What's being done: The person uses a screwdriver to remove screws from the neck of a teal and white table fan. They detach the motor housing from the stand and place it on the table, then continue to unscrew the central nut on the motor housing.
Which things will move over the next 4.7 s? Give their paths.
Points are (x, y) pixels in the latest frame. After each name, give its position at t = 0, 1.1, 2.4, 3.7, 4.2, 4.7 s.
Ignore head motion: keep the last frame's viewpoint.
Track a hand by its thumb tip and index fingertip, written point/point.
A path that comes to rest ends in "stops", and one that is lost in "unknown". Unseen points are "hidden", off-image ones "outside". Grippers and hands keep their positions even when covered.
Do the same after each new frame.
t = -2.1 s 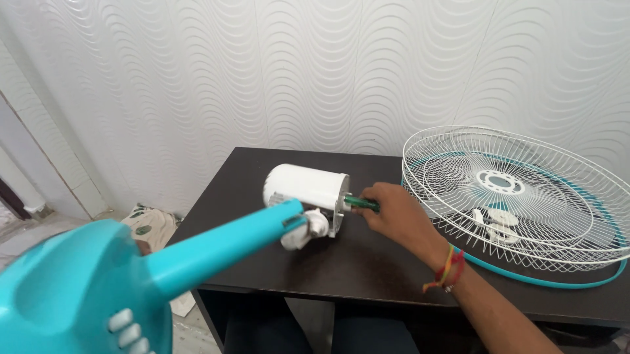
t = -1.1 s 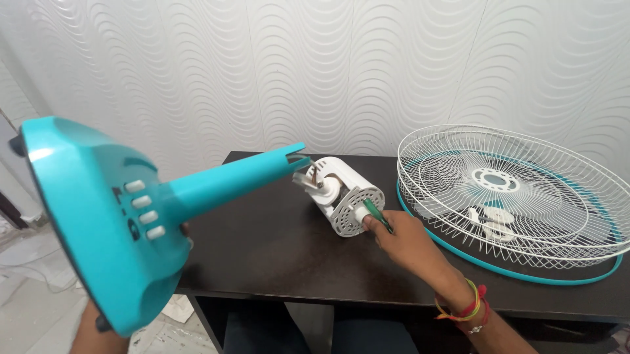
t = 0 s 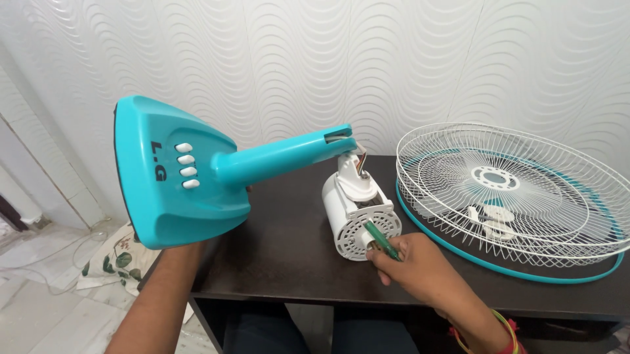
teal fan stand: (207, 172) (203, 173) (272, 186) (254, 168) (268, 152) (270, 152)
white fan motor housing: (359, 214) (371, 210) (366, 204) (372, 224) (373, 231) (373, 231)
green screwdriver: (382, 241) (415, 169) (392, 137) (398, 148) (395, 156) (393, 155)
left hand: (173, 155)/(178, 149) (170, 162)/(183, 150) (213, 143)/(238, 149) (235, 210)/(228, 182) (244, 180)/(228, 168) (245, 181)/(206, 161)
right hand: (368, 254)/(389, 278) (388, 184)/(404, 192) (376, 147)/(368, 159) (383, 154)/(372, 165) (380, 165)/(368, 177) (379, 163)/(370, 177)

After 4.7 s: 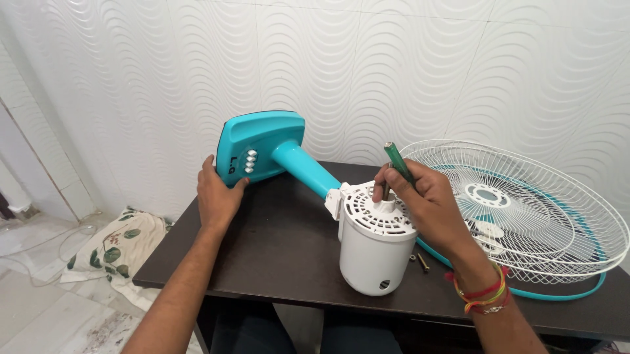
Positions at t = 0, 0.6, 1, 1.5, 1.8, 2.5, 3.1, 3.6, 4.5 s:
teal fan stand: (274, 153) (273, 152) (273, 153) (277, 153) (277, 153) (274, 154) (270, 133) (261, 141) (277, 149)
white fan motor housing: (376, 240) (366, 241) (360, 248) (363, 249) (372, 243) (362, 258) (366, 258) (368, 257) (362, 255)
green screwdriver: (401, 166) (396, 166) (383, 173) (388, 160) (395, 166) (401, 190) (416, 190) (420, 188) (397, 192)
left hand: (246, 180)/(208, 157) (246, 181)/(210, 152) (242, 186)/(205, 150) (376, 235)/(352, 147) (412, 269)/(363, 168) (314, 160)/(307, 178) (290, 138)/(305, 135) (273, 142)/(293, 151) (308, 162)/(308, 175)
right hand: (386, 173)/(376, 186) (382, 173)/(370, 184) (367, 182)/(354, 190) (387, 164)/(367, 169) (391, 176)/(374, 173) (388, 194)/(382, 186) (403, 193)/(396, 187) (409, 191)/(400, 187) (381, 195)/(378, 183)

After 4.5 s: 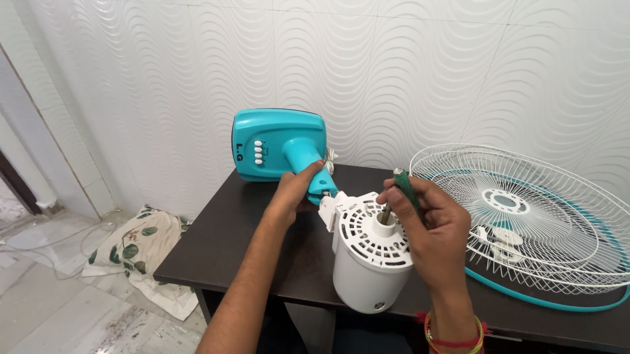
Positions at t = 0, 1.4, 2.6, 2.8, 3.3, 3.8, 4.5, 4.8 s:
white fan motor housing: (372, 254) (375, 237) (364, 215) (365, 214) (370, 215) (368, 222) (364, 219) (364, 217)
green screwdriver: (408, 192) (461, 234) (418, 262) (401, 263) (403, 261) (397, 269) stops
left hand: (320, 163)/(320, 175) (371, 273)/(362, 212) (357, 254)/(356, 205) (359, 252)/(349, 205) (355, 251)/(353, 205) (364, 234)/(352, 191) (377, 223)/(368, 179) (370, 209)/(365, 178)
right hand: (392, 194)/(389, 183) (440, 231)/(448, 215) (402, 248)/(412, 249) (386, 252)/(396, 252) (387, 247)/(398, 247) (381, 258)/(394, 259) (381, 257)/(390, 253) (384, 257)/(388, 251)

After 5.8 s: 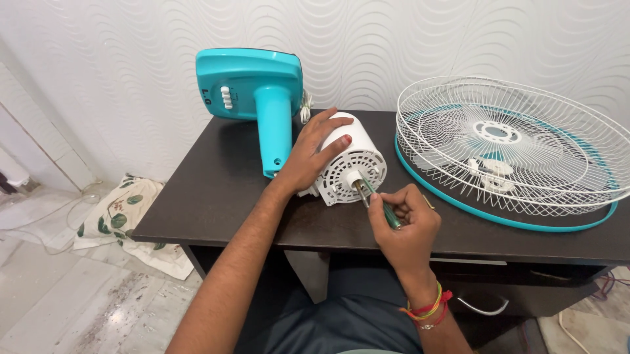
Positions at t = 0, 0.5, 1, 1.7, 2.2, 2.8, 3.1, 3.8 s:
green screwdriver: (381, 205) (375, 205) (373, 204) (380, 194) (378, 188) (378, 191) (379, 188) (375, 182)
right hand: (375, 194)/(386, 205) (367, 196)/(377, 205) (366, 196)/(375, 206) (370, 195)/(387, 190) (382, 202)/(391, 180) (384, 203)/(399, 212) (388, 201)/(399, 201) (373, 193)/(394, 191)

